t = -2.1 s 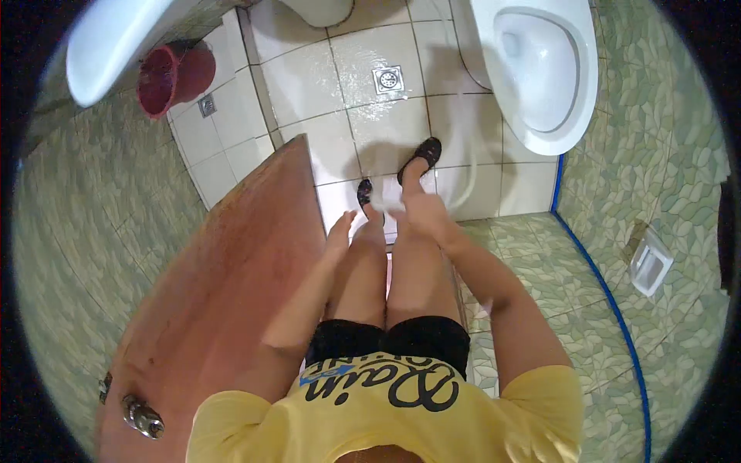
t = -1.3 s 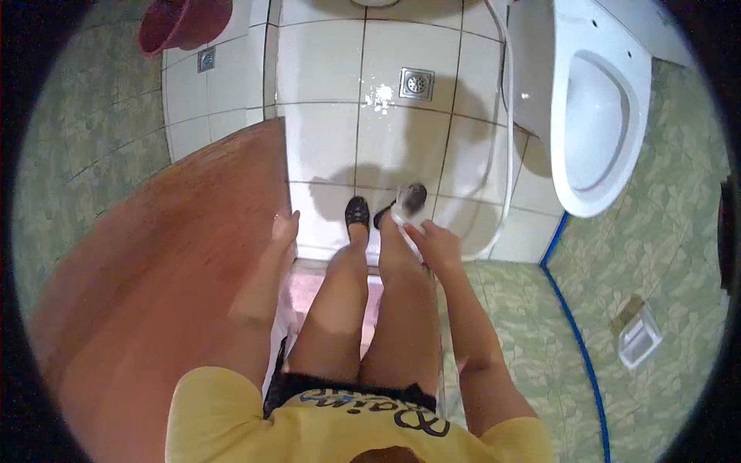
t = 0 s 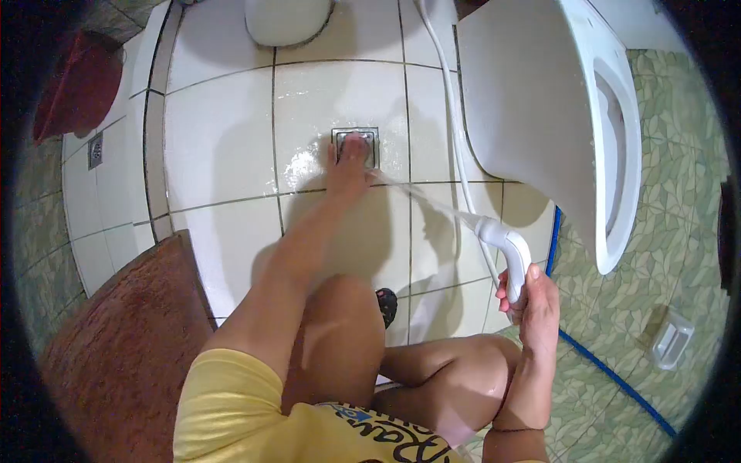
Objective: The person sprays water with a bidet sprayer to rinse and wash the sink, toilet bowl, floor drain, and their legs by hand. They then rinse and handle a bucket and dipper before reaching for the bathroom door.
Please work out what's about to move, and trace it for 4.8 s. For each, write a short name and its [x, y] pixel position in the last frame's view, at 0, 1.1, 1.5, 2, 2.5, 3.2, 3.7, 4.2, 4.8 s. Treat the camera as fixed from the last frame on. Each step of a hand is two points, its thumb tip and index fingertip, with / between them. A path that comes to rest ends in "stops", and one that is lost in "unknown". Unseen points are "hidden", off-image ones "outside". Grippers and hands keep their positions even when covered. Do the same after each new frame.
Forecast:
white bidet sprayer: [509, 249] [504, 263] [472, 261] [469, 344] hidden hidden hidden hidden [661, 332]
left hand: [370, 168]/[357, 140] [343, 183]/[353, 171] [351, 145]/[353, 138] [400, 153]/[391, 135] [714, 174]/[705, 162] [639, 126]/[624, 130] [651, 155]/[644, 147] [664, 187]/[654, 190] [605, 277]/[593, 280]
right hand: [535, 264]/[505, 278] [531, 274]/[505, 291] [492, 276]/[483, 283] [492, 369]/[482, 342] unknown

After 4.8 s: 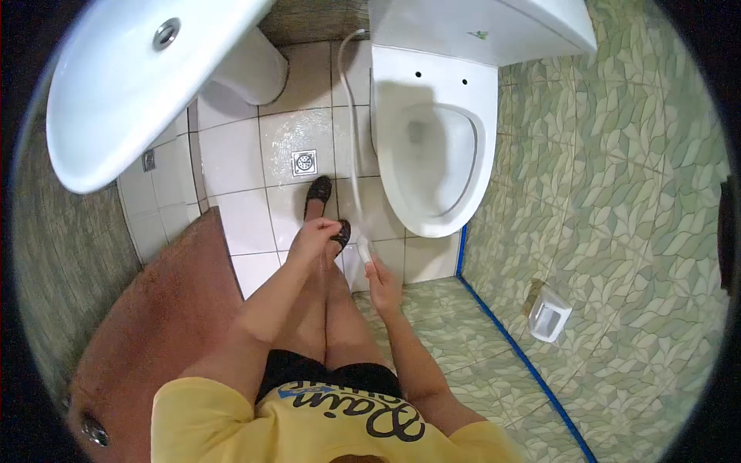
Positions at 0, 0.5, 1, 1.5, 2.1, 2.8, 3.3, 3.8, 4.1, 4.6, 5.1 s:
white bidet sprayer: [366, 255] [376, 196] [271, 153] [192, 126] [201, 161] [302, 328] [364, 338] [327, 246] [317, 201] [311, 165] [178, 134]
brown bathroom door: [156, 324] [156, 324] [156, 324] [156, 324] [156, 324] [156, 324] [156, 324] [156, 324] [156, 324] [156, 324] [161, 358]
left hand: [336, 226]/[337, 227] [260, 302]/[257, 300] [240, 282]/[244, 287] [256, 280]/[258, 280] [247, 228]/[254, 226] [363, 308]/[364, 306] [400, 320]/[399, 318] [385, 300]/[386, 298] [329, 304]/[327, 303] [293, 289]/[294, 289] [133, 265]/[127, 260]
right hand: [371, 266]/[372, 255] [379, 213]/[375, 221] [314, 46]/[313, 57] [194, 138]/[205, 136] [183, 173]/[194, 177] [289, 336]/[301, 325] [354, 346]/[359, 339] [315, 262]/[320, 249] [303, 214]/[314, 204] [302, 182]/[307, 172] [166, 155]/[173, 149]

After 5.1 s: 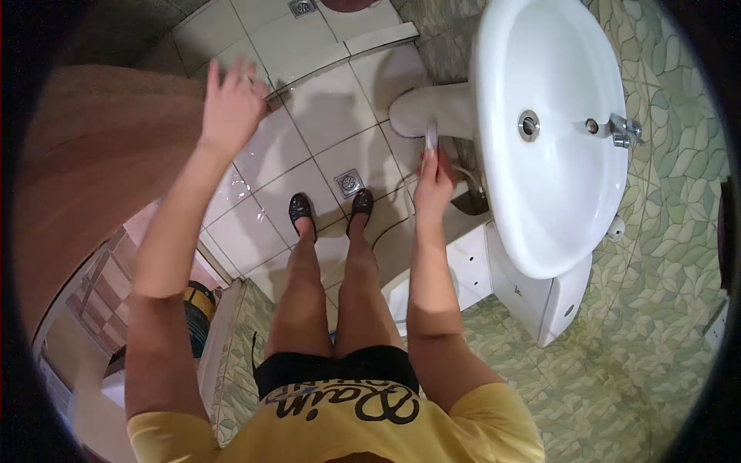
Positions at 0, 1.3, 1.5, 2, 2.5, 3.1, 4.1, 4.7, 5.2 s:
white bidet sprayer: [431, 139] [630, 255] [635, 256] [624, 247] stops
red plastic bucket: [350, 3] [350, 3] [350, 3] [350, 3] [350, 3] [350, 3] [284, 22] [283, 269] [366, 335]
blue plastic dipper: outside outside outside outside outside outside [281, 18] [274, 261] [353, 325]
brown bathroom door: [104, 168] [109, 322] stops
left hand: [252, 99]/[253, 82] [246, 324]/[239, 315] [228, 301]/[223, 292] [151, 79]/[152, 78] [178, 72]/[178, 73] outside outside [344, 232]/[339, 220] [407, 324]/[402, 313]
right hand: [428, 153]/[425, 149] [641, 239]/[637, 243] [644, 240]/[641, 268] outside outside outside [293, 50]/[295, 52] [236, 313]/[239, 313] [368, 373]/[365, 373]

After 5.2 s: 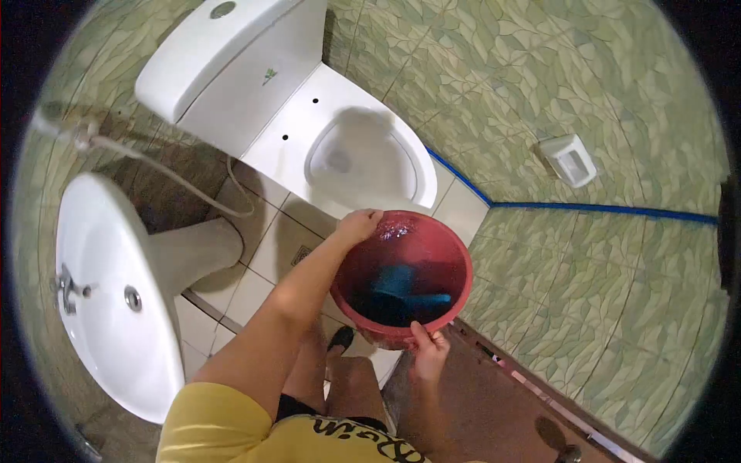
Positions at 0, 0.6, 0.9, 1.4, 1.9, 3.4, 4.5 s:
red plastic bucket: [402, 278] [402, 171] [402, 157] [398, 156] [393, 168] [251, 398] [161, 381]
blue plastic dipper: [397, 289] [409, 177] [403, 193] [394, 152] [362, 115] [264, 398] [161, 375]
left hand: [381, 213]/[376, 213] [398, 186]/[408, 173] [413, 197]/[423, 186] [379, 175]/[395, 168] [332, 151]/[350, 145] [283, 412]/[288, 407] [214, 413]/[209, 404]
right hand: [417, 324]/[417, 327] [416, 202]/[417, 214] [413, 177]/[413, 190] [409, 151]/[408, 161] [383, 136]/[385, 149] [307, 400]/[304, 398] [331, 431]/[338, 428]

